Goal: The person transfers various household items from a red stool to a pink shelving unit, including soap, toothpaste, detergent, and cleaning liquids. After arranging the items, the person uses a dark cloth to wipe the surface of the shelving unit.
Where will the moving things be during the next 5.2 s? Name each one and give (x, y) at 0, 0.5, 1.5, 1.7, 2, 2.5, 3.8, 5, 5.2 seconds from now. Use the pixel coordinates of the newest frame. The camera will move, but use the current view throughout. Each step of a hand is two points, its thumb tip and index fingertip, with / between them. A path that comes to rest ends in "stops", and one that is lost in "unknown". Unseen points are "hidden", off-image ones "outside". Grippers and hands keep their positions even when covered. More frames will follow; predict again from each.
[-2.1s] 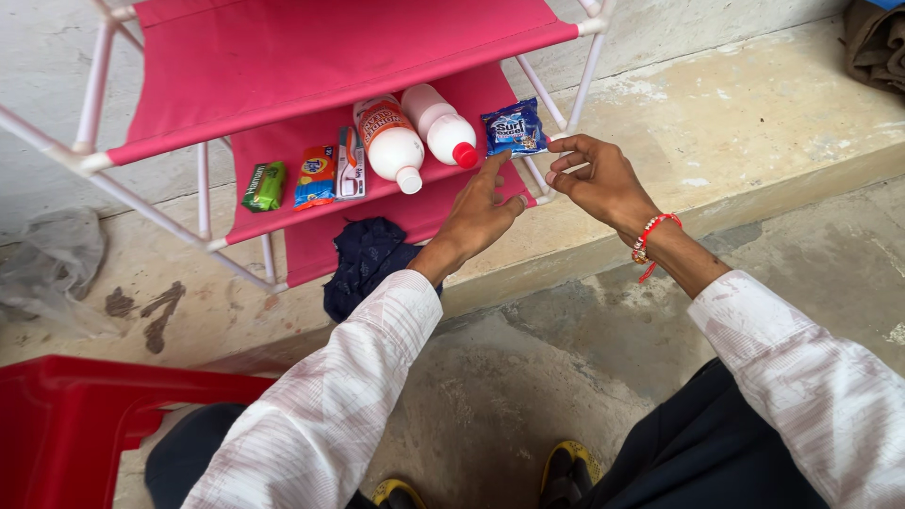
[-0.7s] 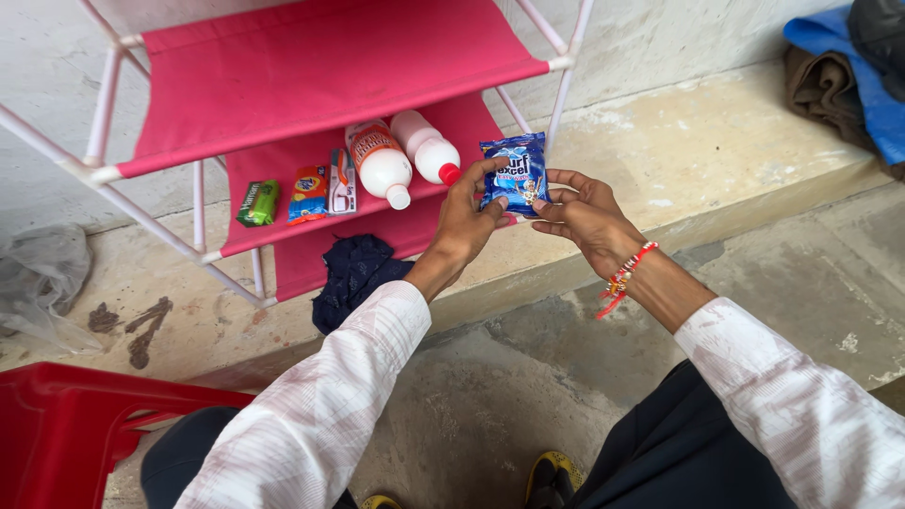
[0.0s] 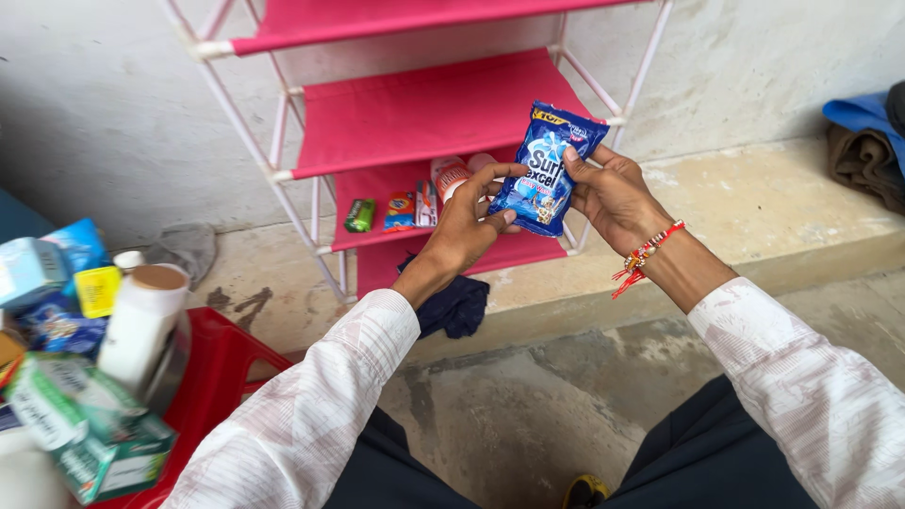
blue Surf Excel detergent packet: (546, 168) (496, 100) (268, 47) (132, 76) outside (40, 253) (63, 316) stops
left hand: (513, 215)/(526, 169) (462, 172)/(450, 105) (222, 158)/(196, 51) (44, 176)/(24, 71) outside outside (153, 156)/(127, 92) (397, 250)/(379, 227) (392, 251)/(373, 230)
right hand: (569, 152)/(558, 147) (538, 54)/(507, 51) outside (189, 48)/(185, 35) (40, 172)/(60, 144) (45, 293)/(60, 206) (221, 162)/(217, 131) (421, 246)/(415, 224) (415, 249)/(409, 229)

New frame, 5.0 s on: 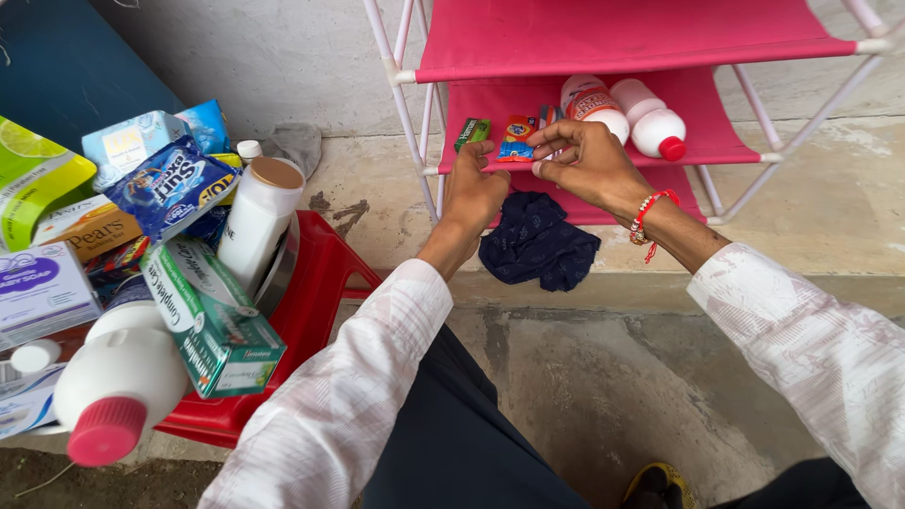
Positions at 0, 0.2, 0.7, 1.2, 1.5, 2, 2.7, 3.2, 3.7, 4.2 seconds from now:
green Hamam soap bar: (472, 134) (472, 134) (480, 155) (484, 157) (486, 152) (515, 125) (584, 3) outside outside outside
left hand: (502, 174)/(484, 144) (493, 174)/(474, 147) (482, 179)/(468, 154) (487, 181)/(469, 159) (484, 177)/(468, 146) (500, 162)/(498, 101) (546, 81)/outside (553, 48)/outside (442, 30)/outside outside
right hand: (534, 172)/(531, 145) (524, 176)/(520, 150) (508, 181)/(502, 157) (511, 181)/(507, 159) (522, 171)/(519, 146) (542, 120)/(525, 123) (633, 33)/outside outside outside (76, 10)/(127, 31)

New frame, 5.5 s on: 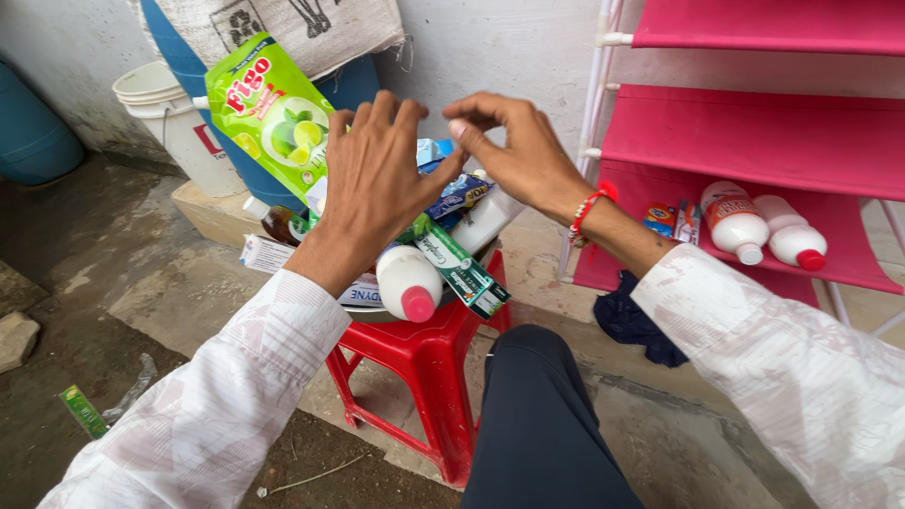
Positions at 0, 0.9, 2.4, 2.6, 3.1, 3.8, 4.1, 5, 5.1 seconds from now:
white bottle with red cap: (789, 232) (789, 232) (789, 232) (837, 251) (838, 252) outside outside outside outside
left hand: (457, 154)/(418, 124) (782, 230)/(741, 162) (767, 313)/(770, 279) (764, 315)/(767, 283) (761, 313)/(763, 281) (787, 299)/(789, 263) (830, 280)/(801, 226) (812, 160)/(747, 113) (801, 162)/(741, 106)
right hand: (456, 131)/(449, 118) (820, 202)/(800, 189) (780, 313)/(808, 293) (777, 307)/(805, 290) (791, 303)/(813, 281) outside/(904, 279) outside outside outside

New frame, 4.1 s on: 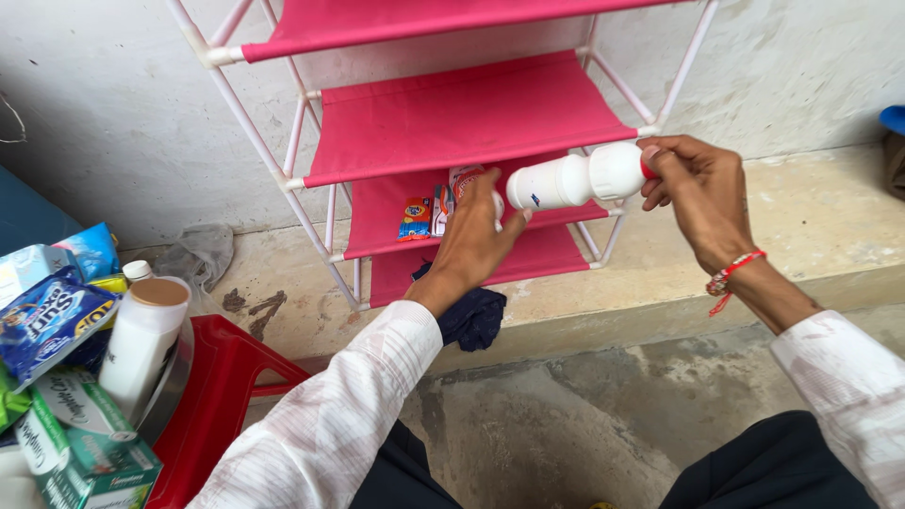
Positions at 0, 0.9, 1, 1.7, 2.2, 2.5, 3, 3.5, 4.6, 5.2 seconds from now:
white bottle with red cap: (580, 178) (454, 93) (433, 95) (343, 102) (26, 115) outside outside (4, 297) (34, 315) (34, 315)
left hand: (528, 213)/(492, 167) (392, 123)/(341, 78) (377, 131)/(319, 74) (286, 166)/(246, 88) outside outside outside outside outside (214, 159)/(190, 76)
right hand: (655, 153)/(638, 150) (591, 40)/(549, 58) (575, 39)/(535, 56) (511, 15)/(477, 29) (258, 5)/(247, 44) (6, 154)/(38, 141) outside/(3, 311) (37, 336)/(87, 307) (36, 250)/(80, 213) (342, 156)/(358, 143)

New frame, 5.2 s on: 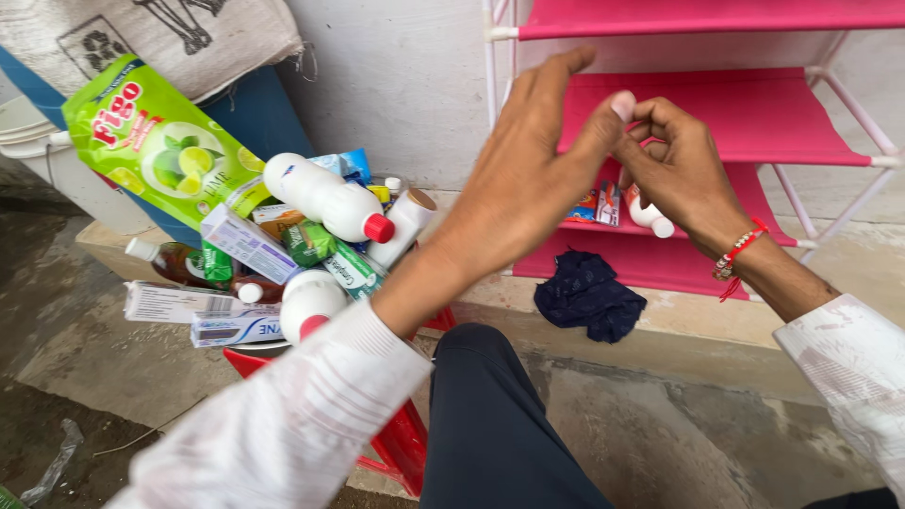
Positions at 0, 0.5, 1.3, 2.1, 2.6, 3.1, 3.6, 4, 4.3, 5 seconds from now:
orange Tide detergent bar: (584, 206) (584, 206) (584, 206) (593, 227) (601, 216) (640, 217) (683, 183) (701, 160) (712, 154) (652, 98)
left hand: (622, 104)/(585, 51) (613, 248)/(612, 207) (597, 245)/(582, 220) (590, 245)/(569, 230) (597, 227)/(577, 228) (644, 227)/(597, 210) (641, 202)/(616, 149) (653, 191)/(624, 130) (662, 185)/(633, 117) (611, 134)/(578, 54)
right hand: (610, 136)/(617, 130) (648, 234)/(647, 222) (618, 256)/(612, 234) (614, 260)/(609, 237) (603, 255)/(607, 231) (645, 233)/(648, 214) (715, 194)/(711, 162) (746, 169)/(758, 124) (760, 160)/(774, 112) (707, 101)/(712, 50)

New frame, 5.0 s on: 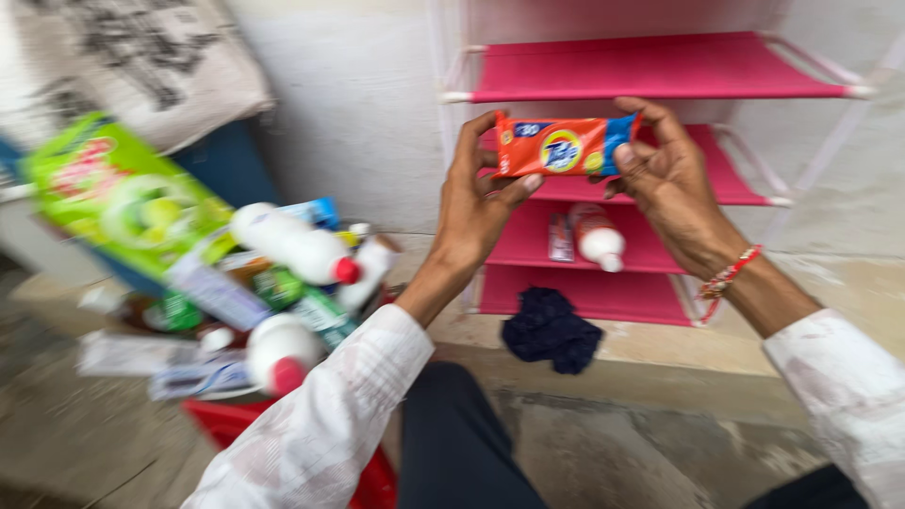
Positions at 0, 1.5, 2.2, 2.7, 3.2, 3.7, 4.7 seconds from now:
orange Tide detergent bar: (566, 147) (280, 276) stops
toothbrush pack: (560, 238) (560, 238) (560, 238) (560, 238) (560, 238) (560, 238) (601, 242)
left hand: (538, 180)/(501, 111) (250, 186)/(235, 166) (444, 141)/(405, 84) (607, 225)/(578, 184) (583, 294)/(585, 274) (569, 308)/(580, 294) (587, 212)/(595, 196)
right hand: (617, 148)/(618, 105) (286, 213)/(307, 200) (454, 144)/(463, 131) (619, 202)/(621, 190) (631, 281)/(628, 266) (614, 305)/(612, 292) (593, 268)/(613, 229)

